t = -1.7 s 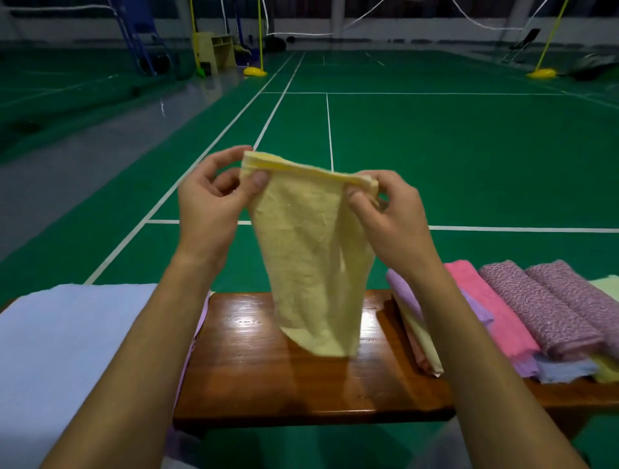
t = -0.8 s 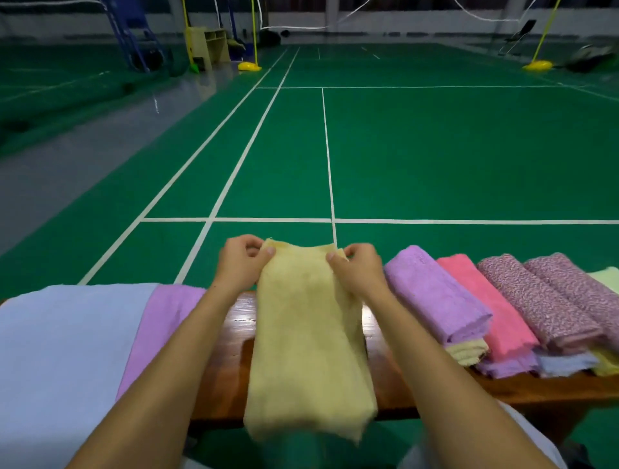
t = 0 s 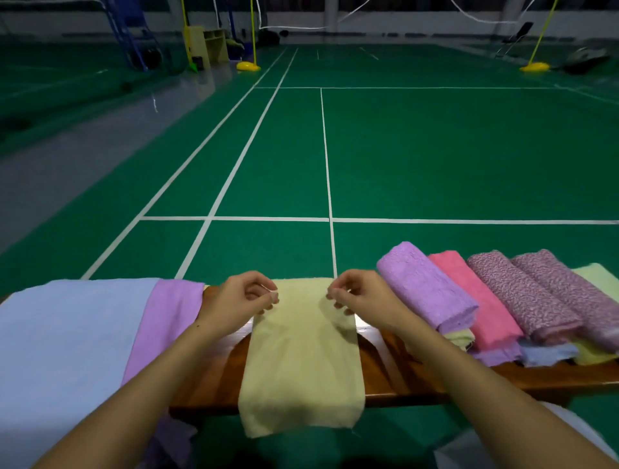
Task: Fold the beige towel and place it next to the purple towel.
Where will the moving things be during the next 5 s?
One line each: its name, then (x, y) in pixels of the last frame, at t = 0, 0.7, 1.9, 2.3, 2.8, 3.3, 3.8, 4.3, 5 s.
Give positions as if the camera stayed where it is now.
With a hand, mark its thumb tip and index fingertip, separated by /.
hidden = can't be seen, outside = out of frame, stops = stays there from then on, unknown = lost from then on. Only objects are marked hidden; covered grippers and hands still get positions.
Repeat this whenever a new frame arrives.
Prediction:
pale yellow (beige) towel: (303, 353) (301, 339) (303, 337) (303, 333) (292, 324) (297, 323) (300, 321) (300, 312) (294, 334)
left hand: (275, 297)/(273, 292) (275, 389)/(273, 356) (272, 308)/(281, 324) (269, 308)/(270, 302) (269, 290)/(263, 274) (285, 325)/(280, 289) (274, 366)/(274, 326) (267, 341)/(269, 333) (257, 305)/(251, 324)
right hand: (332, 290)/(332, 292) (327, 380)/(326, 354) (330, 312)/(322, 324) (332, 313)/(329, 311) (317, 302)/(313, 285) (311, 327)/(316, 292) (328, 369)/(325, 334) (331, 337)/(331, 327) (320, 303)/(330, 316)

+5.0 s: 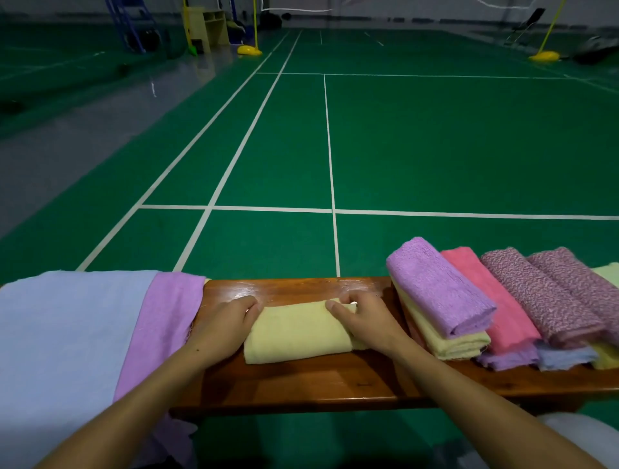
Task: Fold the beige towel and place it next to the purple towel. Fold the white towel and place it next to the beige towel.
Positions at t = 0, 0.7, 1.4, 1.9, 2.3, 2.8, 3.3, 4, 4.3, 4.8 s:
pale yellow (beige) towel: (300, 332) (300, 331) (292, 345) (293, 334) (370, 293) (501, 268) (483, 287) (494, 283) stops
left hand: (261, 302)/(255, 322) (291, 321)/(293, 298) (298, 341)/(288, 328) (286, 328)/(293, 307) (337, 269)/(338, 239) (488, 220)/(483, 204) (483, 252)/(480, 249) (427, 267)/(426, 263) (235, 318)/(238, 316) (52, 360)/(47, 346)
right hand: (328, 301)/(337, 313) (293, 343)/(307, 305) (317, 317)/(328, 301) (319, 314)/(315, 306) (416, 290)/(409, 281) (518, 291)/(531, 274) (508, 297)/(516, 287) (451, 297)/(450, 284) (294, 332)/(294, 318) (119, 342)/(141, 345)

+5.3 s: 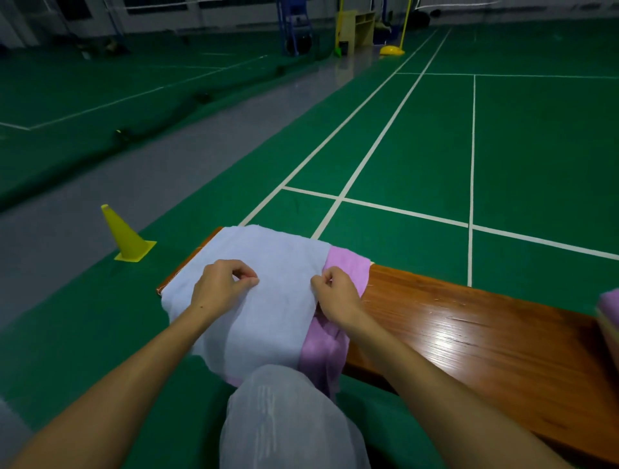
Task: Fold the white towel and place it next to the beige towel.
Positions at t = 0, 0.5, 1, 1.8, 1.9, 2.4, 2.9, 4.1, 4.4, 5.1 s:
bluish-white towel: (259, 295) (367, 326) (459, 366) (449, 359) (453, 361) (491, 342) (513, 301) (500, 357) (452, 335) (442, 348)
left hand: (256, 279)/(255, 280) (373, 280)/(371, 279) (472, 339)/(465, 338) (395, 304)/(392, 283) (404, 297)/(403, 283) (422, 243)/(425, 207) (436, 188)/(435, 156) (413, 166)/(378, 197) (394, 211)/(379, 230) (421, 259)/(416, 261)
right hand: (317, 277)/(320, 286) (467, 273)/(472, 279) (560, 338)/(584, 350) (539, 344)/(533, 336) (547, 339)/(542, 325) outside outside outside (551, 262)/(558, 281) (544, 326)/(553, 311)

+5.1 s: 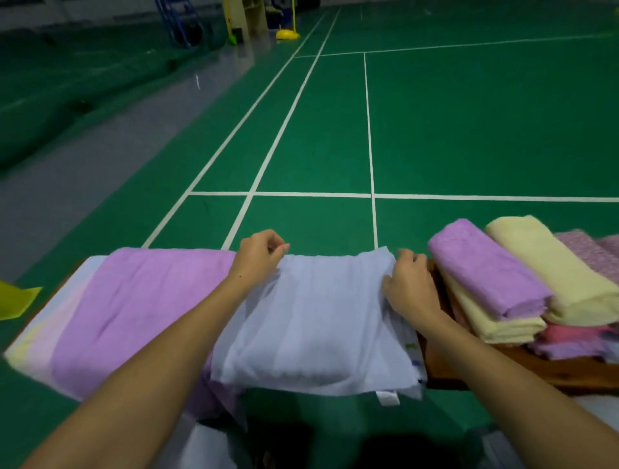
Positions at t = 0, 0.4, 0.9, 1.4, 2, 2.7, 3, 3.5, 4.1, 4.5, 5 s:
bluish-white towel: (319, 324) (320, 328) (313, 337) (306, 337) (290, 334) (295, 325) (319, 285) (366, 201) (360, 318) (352, 330) (352, 330)
left hand: (287, 246)/(284, 248) (330, 291)/(331, 293) (339, 301)/(364, 300) (340, 292)/(334, 291) (317, 276)/(317, 266) (306, 277)/(297, 265) (323, 212)/(302, 208) (325, 140)/(319, 142) (318, 223)/(305, 225) (318, 231)/(314, 221) (332, 292)/(332, 285)
right hand: (395, 279)/(402, 264) (380, 315)/(389, 314) (370, 313)/(362, 317) (378, 351)/(383, 346) (355, 301)/(357, 301) (370, 276)/(365, 270) (382, 222)/(378, 211) (421, 137)/(428, 155) (381, 224)/(393, 236) (371, 231)/(376, 224) (382, 298)/(380, 294)

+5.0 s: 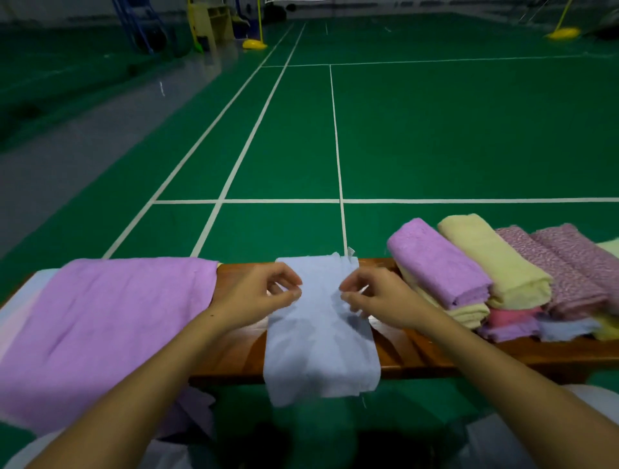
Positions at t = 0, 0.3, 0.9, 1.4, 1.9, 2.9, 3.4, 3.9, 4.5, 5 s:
bluish-white towel: (320, 331) (318, 326) (314, 303) (313, 307) (317, 323) (320, 309) (317, 313) (318, 311) (319, 302) (321, 293)
left hand: (297, 292)/(298, 285) (303, 354)/(305, 330) (294, 334)/(285, 326) (290, 330)/(282, 329) (286, 293)/(280, 301) (290, 268)/(280, 278) (308, 283)/(303, 261) (301, 302)/(294, 271) (279, 345)/(288, 313) (283, 306)/(289, 301)
right hand: (345, 295)/(344, 292) (337, 358)/(335, 345) (336, 337)/(340, 326) (341, 322)/(348, 327) (338, 314)/(337, 305) (350, 269)/(351, 276) (329, 282)/(331, 266) (341, 296)/(339, 271) (355, 339)/(344, 310) (355, 309)/(353, 301)

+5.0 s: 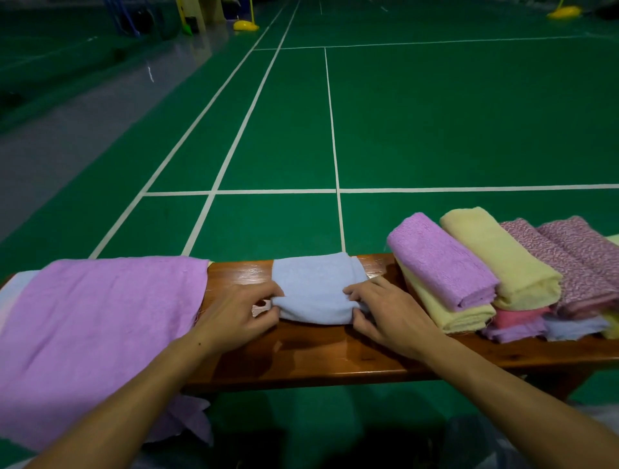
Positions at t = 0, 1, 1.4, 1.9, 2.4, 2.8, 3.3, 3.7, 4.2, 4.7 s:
bluish-white towel: (317, 290) (313, 304) (306, 308) (316, 313) (314, 315) (339, 305) (516, 257) (586, 251) (591, 239) (611, 280)
left hand: (277, 308)/(283, 303) (272, 288)/(262, 286) (302, 304)/(298, 274) (299, 295)/(286, 286) (296, 307)/(292, 282) (306, 271)/(294, 251) (443, 216)/(422, 200) (548, 224)/(524, 199) (541, 233)/(529, 224) (282, 279)/(276, 275)
right hand: (353, 311)/(351, 301) (349, 266)/(359, 276) (310, 310)/(306, 279) (329, 311)/(330, 288) (312, 319)/(319, 284) (353, 316)/(343, 270) (509, 264)/(512, 240) (591, 253)/(581, 243) (576, 245)/(577, 234) (322, 274)/(318, 264)

